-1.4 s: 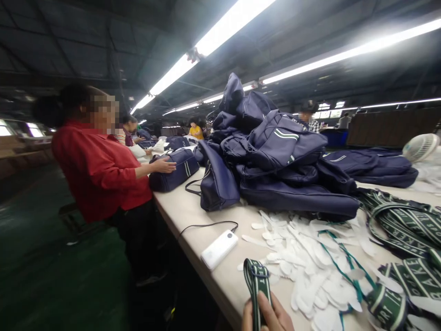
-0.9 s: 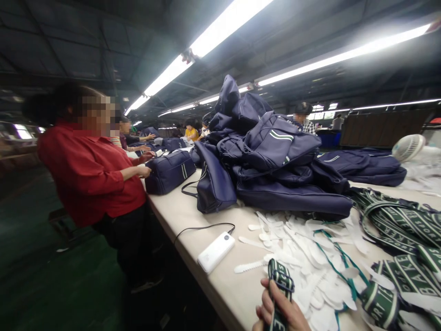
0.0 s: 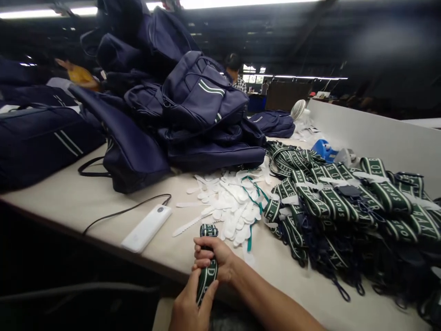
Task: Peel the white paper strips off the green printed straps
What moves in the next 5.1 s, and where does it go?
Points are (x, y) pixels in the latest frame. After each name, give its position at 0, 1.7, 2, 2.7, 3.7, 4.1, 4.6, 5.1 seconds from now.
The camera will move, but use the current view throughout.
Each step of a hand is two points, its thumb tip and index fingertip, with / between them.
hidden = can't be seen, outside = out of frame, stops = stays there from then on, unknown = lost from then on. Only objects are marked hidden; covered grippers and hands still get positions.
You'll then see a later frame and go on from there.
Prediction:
green printed strap: (207, 265) hidden hidden (167, 259) (202, 264) (201, 263) (199, 257) (190, 261)
white paper strip: hidden (226, 181) (232, 187) (248, 205) (203, 236) (184, 250) (194, 251) (204, 253)
right hand: (193, 240)/(199, 249) (226, 182)/(222, 174) unknown

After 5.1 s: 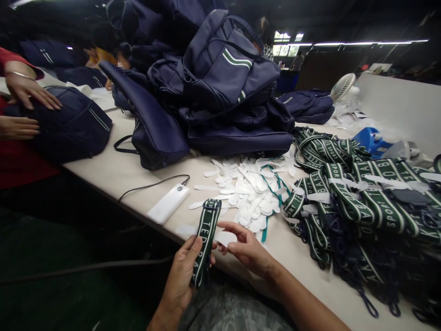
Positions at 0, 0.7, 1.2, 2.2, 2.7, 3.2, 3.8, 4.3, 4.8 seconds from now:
green printed strap: (205, 241) (197, 240) (219, 240) (213, 243) (215, 240) (216, 238) (210, 244) (209, 251) (208, 252)
white paper strip: (219, 237) (228, 231) (204, 235) (218, 254) (207, 243) (205, 240) (200, 235) (200, 239) (199, 238)
left hand: (205, 236)/(210, 241) (192, 240)/(204, 243) (213, 250)/(218, 254) (214, 247)/(217, 245) unknown
right hand: (228, 249)/(220, 226) (234, 221)/(235, 228) (216, 236)/(217, 247) (217, 252)/(213, 251) (208, 250)/(203, 251) (207, 241)/(207, 246) (205, 237)/(207, 243) stops

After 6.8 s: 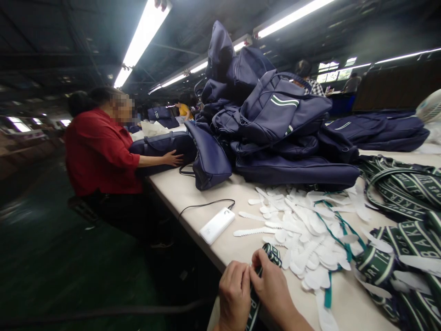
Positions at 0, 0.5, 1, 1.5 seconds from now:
green printed strap: (258, 287) (258, 284) (258, 294) (258, 297)
white paper strip: (248, 274) (248, 273) (254, 277) (253, 283)
left hand: (245, 269)/(253, 276) (251, 266)/(248, 272) (252, 275)/(252, 282) (245, 270)/(243, 279)
right hand: (251, 267)/(253, 270) (248, 270)/(251, 277) (253, 281)/(259, 303) (260, 277)/(268, 302)

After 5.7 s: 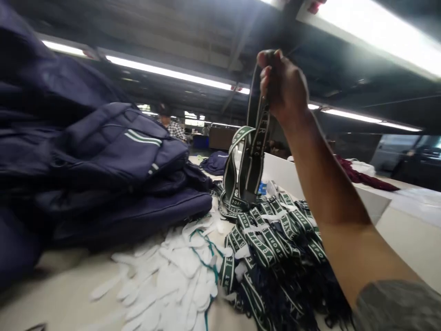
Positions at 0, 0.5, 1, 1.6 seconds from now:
green printed strap: (254, 143) (210, 291) hidden hidden

